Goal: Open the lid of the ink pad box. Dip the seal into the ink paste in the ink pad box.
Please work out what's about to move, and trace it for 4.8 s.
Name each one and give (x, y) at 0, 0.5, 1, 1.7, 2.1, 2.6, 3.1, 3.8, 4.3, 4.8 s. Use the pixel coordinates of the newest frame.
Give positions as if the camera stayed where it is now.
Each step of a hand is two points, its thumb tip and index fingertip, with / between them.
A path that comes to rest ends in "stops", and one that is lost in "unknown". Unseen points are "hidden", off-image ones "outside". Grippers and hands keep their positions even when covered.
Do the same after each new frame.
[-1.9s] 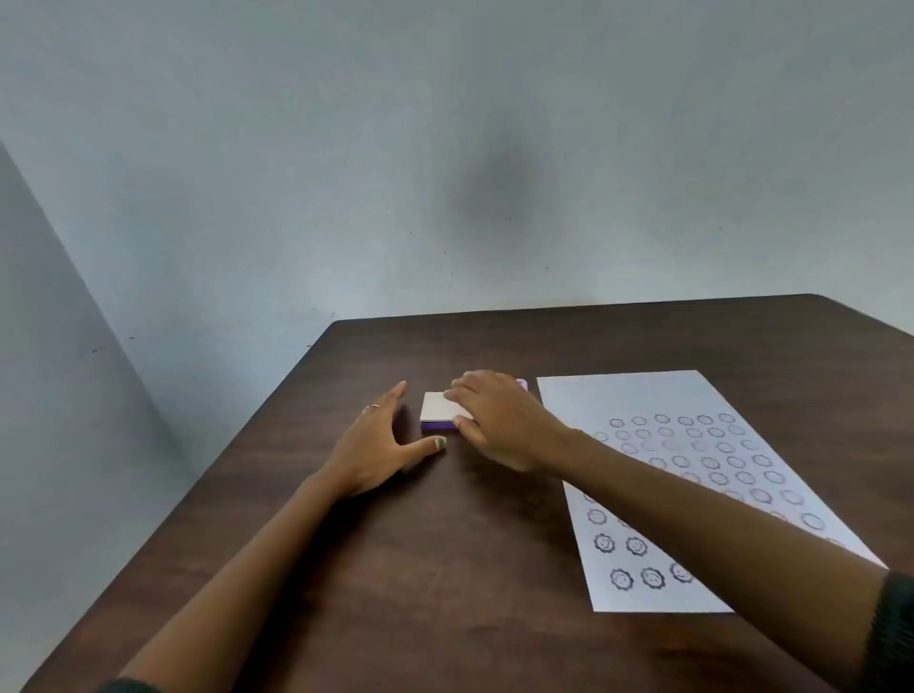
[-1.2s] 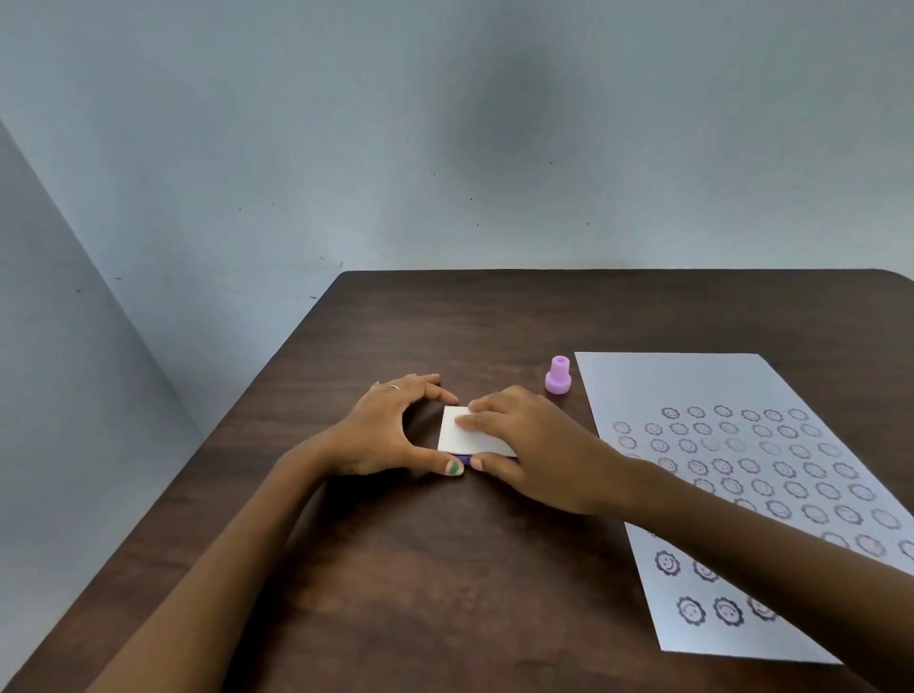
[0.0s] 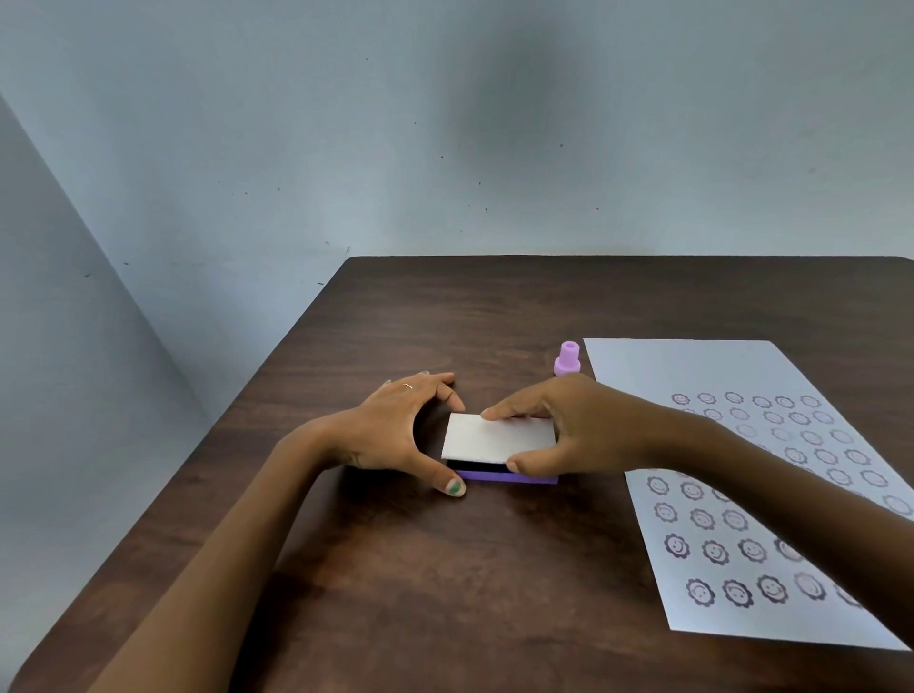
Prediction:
white ink pad lid: (498, 439) (502, 385) (494, 396) stops
pink stamp: (568, 359) (568, 359) (568, 359) (568, 359) (568, 359) (568, 359) (568, 359) (569, 356) (553, 377) (561, 368)
pink stamp cap with yellow smiley: (568, 374) (568, 374) (568, 374) (568, 374) (568, 374) (568, 374) (568, 374) (559, 372) (533, 382) (531, 374)
white paper with smiley prints: (741, 463) (741, 463) (741, 463) (741, 463) (741, 463) (758, 520) (762, 540) (760, 524) stops
left hand: (461, 490)/(471, 413) (468, 483)/(468, 374) (468, 485)/(460, 349) (458, 490)/(476, 417) (467, 493)/(482, 384) (474, 495)/(485, 383) (476, 492)/(484, 377) (492, 458)/(485, 366) (542, 394)/(534, 363) (540, 386)/(535, 357)
right hand: (502, 453)/(476, 406) (509, 349)/(490, 348) (502, 364)/(490, 349) (537, 356)/(517, 349) (630, 360)/(624, 339) (652, 443)/(651, 375) (625, 414)/(637, 367) (555, 351)/(560, 335) (560, 374)/(538, 363) (570, 375)/(554, 348)

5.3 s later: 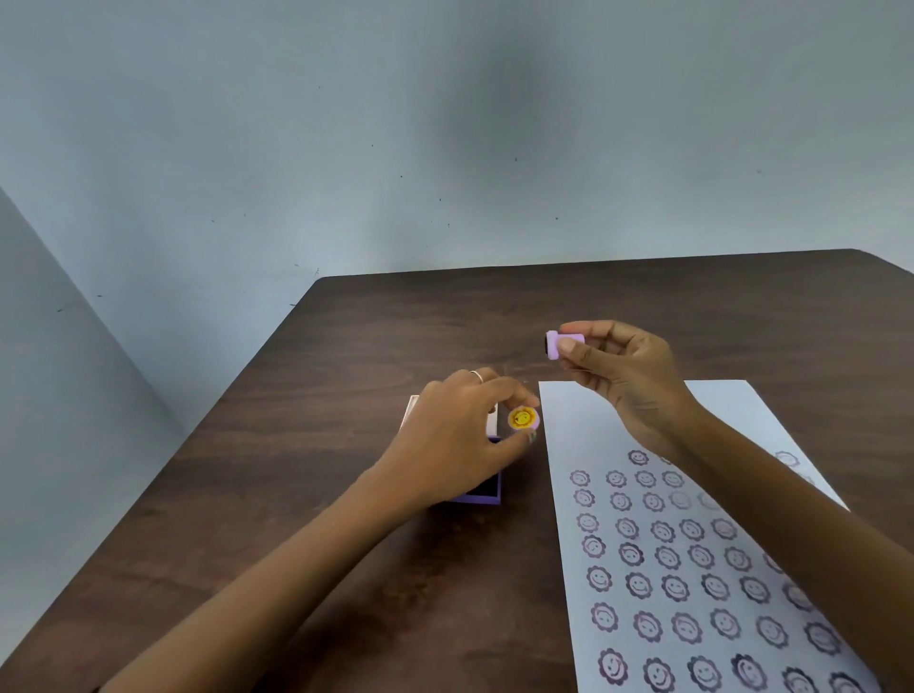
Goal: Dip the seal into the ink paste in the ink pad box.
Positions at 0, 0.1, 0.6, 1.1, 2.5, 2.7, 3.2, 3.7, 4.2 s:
pink stamp: (564, 344) (566, 345) (564, 339) (474, 404) (402, 479) (403, 476) (400, 481) (400, 482) (431, 436)
left hand: (536, 422)/(536, 400) (548, 423)/(547, 396) (478, 409)/(487, 388) (408, 508)/(415, 421) (404, 515)/(412, 439) (403, 513)/(413, 437) (401, 518)/(411, 445) (401, 519)/(412, 445) (406, 518)/(412, 404)
right hand: (563, 344)/(563, 323) (563, 343)/(564, 324) (567, 336)/(573, 323) (470, 408)/(472, 379) (397, 489)/(385, 471) (399, 486)/(386, 465) (392, 485)/(380, 466) (395, 489)/(380, 467) (429, 444)/(426, 410)

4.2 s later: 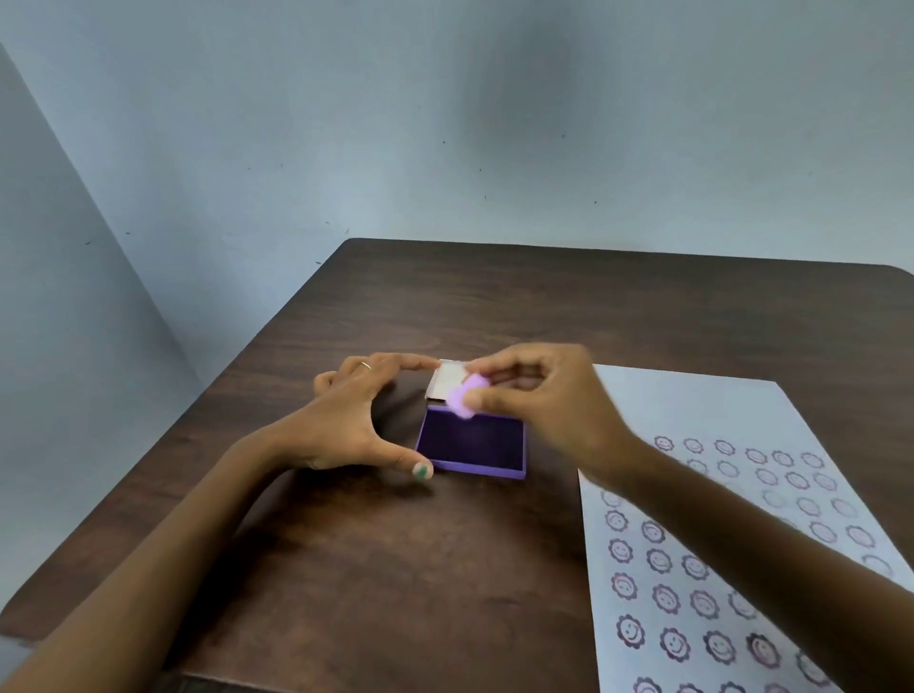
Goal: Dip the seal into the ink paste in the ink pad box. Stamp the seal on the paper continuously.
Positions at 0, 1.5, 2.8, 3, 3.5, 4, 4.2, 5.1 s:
pink stamp: (468, 394) (628, 410) (626, 422) (623, 423) (619, 420) (621, 419) (621, 418) (668, 354)
left hand: (435, 471)/(446, 364) (630, 459)/(607, 375) (633, 462)/(609, 379) (631, 465)/(605, 380) (626, 462)/(600, 377) (629, 461)/(602, 377) (630, 461)/(602, 376) (569, 395)/(578, 375)
right hand: (466, 401)/(465, 369) (630, 410)/(616, 382) (623, 423)/(613, 401) (622, 425)/(611, 403) (615, 423)/(607, 404) (614, 422)/(609, 401) (614, 422)/(610, 401) (684, 354)/(676, 332)

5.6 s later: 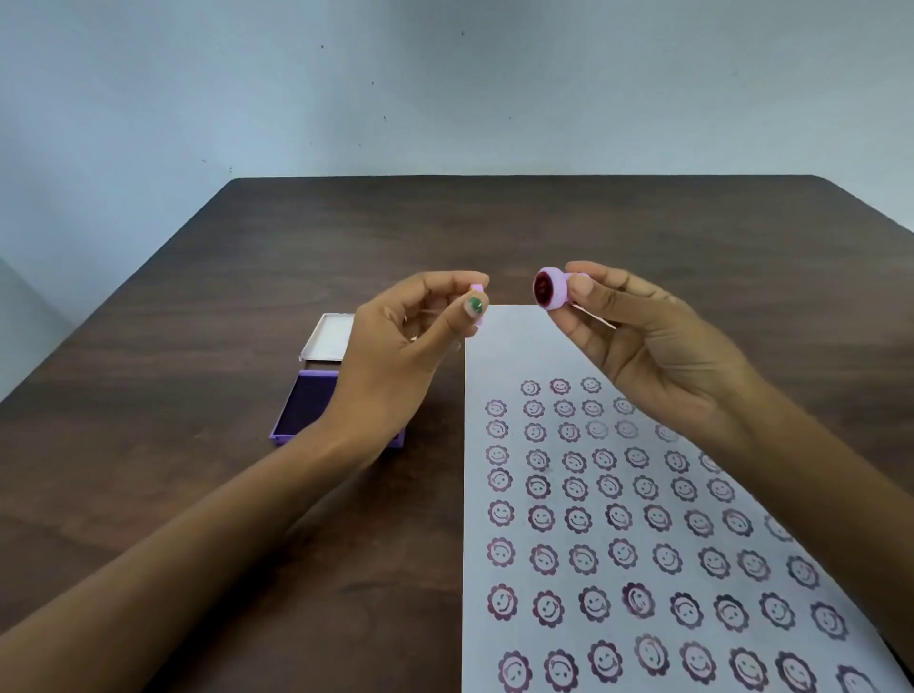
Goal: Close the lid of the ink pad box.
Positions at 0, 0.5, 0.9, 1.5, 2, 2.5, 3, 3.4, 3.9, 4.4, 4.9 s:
pink stamp: (557, 287) (522, 316) (521, 325) (519, 329) (538, 322) (442, 327) (430, 331) stops
pink stamp cap with yellow smiley: (477, 303) (489, 321) (499, 327) (497, 329) (529, 330) (448, 340) stops
white paper with smiley prints: (621, 459) (621, 459) (621, 459) (621, 459) (621, 459) (621, 459) (610, 454) (627, 435) (619, 441) stops
left hand: (479, 295)/(485, 273) (489, 321)/(496, 293) (499, 331)/(500, 297) (505, 342)/(500, 301) (390, 256)/(402, 221) (312, 347)/(324, 316) (354, 442)/(355, 315) (355, 455)/(354, 312) (353, 440)/(343, 357) stops
right hand: (578, 291)/(567, 270) (545, 316)/(535, 296) (536, 326)/(524, 302) (521, 334)/(525, 310) (538, 314)/(547, 291) (440, 323)/(443, 292) (488, 354)/(500, 301) (517, 314)/(531, 279) (377, 323)/(371, 305) (379, 329)/(376, 317) (361, 314)/(354, 299)

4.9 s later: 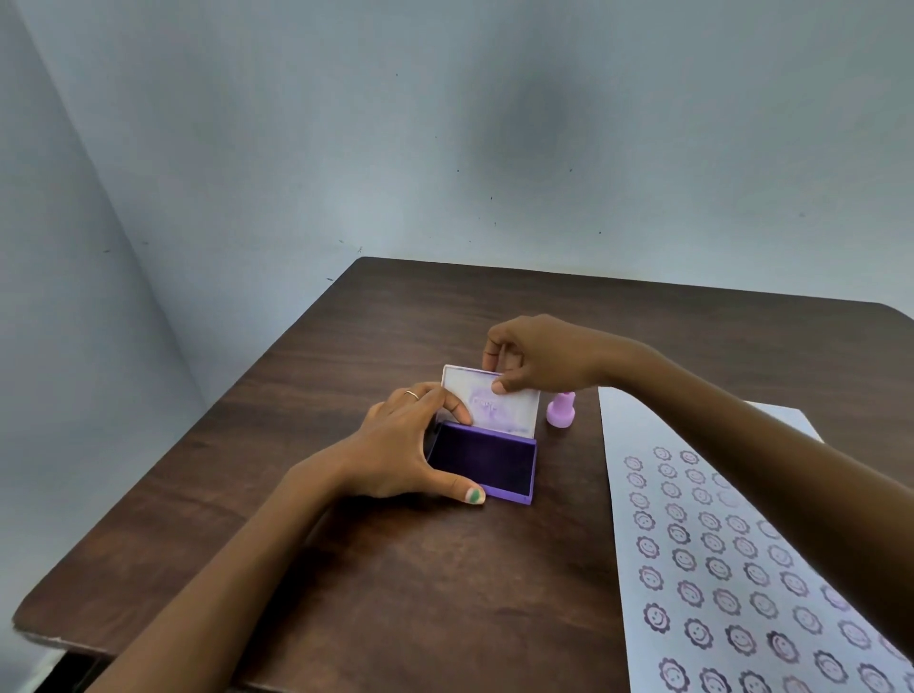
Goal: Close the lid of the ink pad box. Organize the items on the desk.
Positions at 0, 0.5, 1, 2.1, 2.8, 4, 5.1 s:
purple ink pad base: (483, 460) (483, 458) (481, 458) (482, 481) (480, 483) (473, 417) (473, 417)
white ink pad lid: (490, 402) (515, 401) (480, 417) (484, 453) (481, 455) (475, 396) (475, 396)
white paper with smiley prints: (744, 526) (744, 526) (744, 526) (744, 526) (744, 526) (741, 520) (724, 504)
left hand: (481, 495)/(471, 423) (476, 488)/(459, 385) (476, 485)/(464, 377) (458, 481)/(469, 408) (460, 480)/(467, 413) (546, 482)/(502, 380) (551, 464)/(508, 370)
right hand: (491, 384)/(484, 370) (530, 380)/(514, 363) (511, 429)/(497, 414) (507, 499)/(518, 416) (515, 495)/(518, 441) (624, 452)/(639, 396) (552, 415)/(553, 388)

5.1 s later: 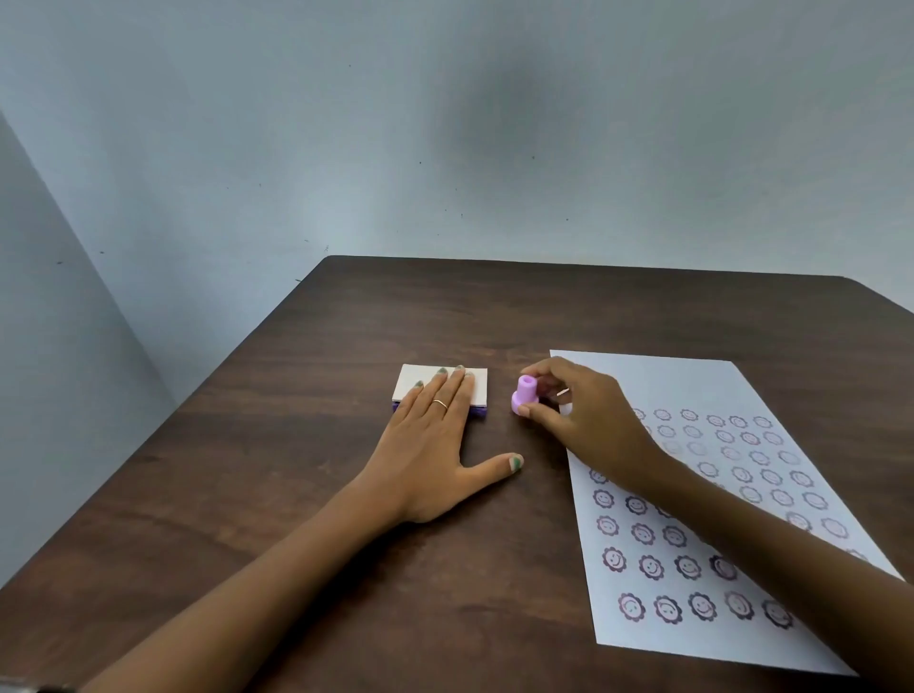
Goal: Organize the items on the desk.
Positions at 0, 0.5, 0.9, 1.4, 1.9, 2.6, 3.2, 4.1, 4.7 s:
purple ink pad base: (438, 406) (442, 389) (454, 380) stops
white ink pad lid: (440, 386) (444, 371) (454, 361) stops
pink stamp: (526, 394) (523, 361) stops
pink stamp cap with yellow smiley: (523, 409) (521, 374) stops
white paper with smiley prints: (690, 481) (690, 481) (690, 481) (690, 481) (697, 482) (708, 483) (687, 454) (688, 450) (696, 475)
left hand: (516, 454)/(472, 361) (514, 434)/(473, 351) (514, 421)/(477, 345) (517, 416)/(483, 341) (516, 416)/(490, 343) (522, 428)/(488, 353) (512, 425)/(486, 358) (510, 420)/(488, 358) (522, 445)/(498, 378)
right hand: (518, 404)/(518, 377) (517, 369)/(524, 349) (515, 366)/(523, 348) (518, 370)/(536, 331) (608, 412)/(614, 375) (602, 413)/(606, 373) (602, 411)/(603, 374) (594, 421)/(608, 373) (606, 435)/(623, 385)

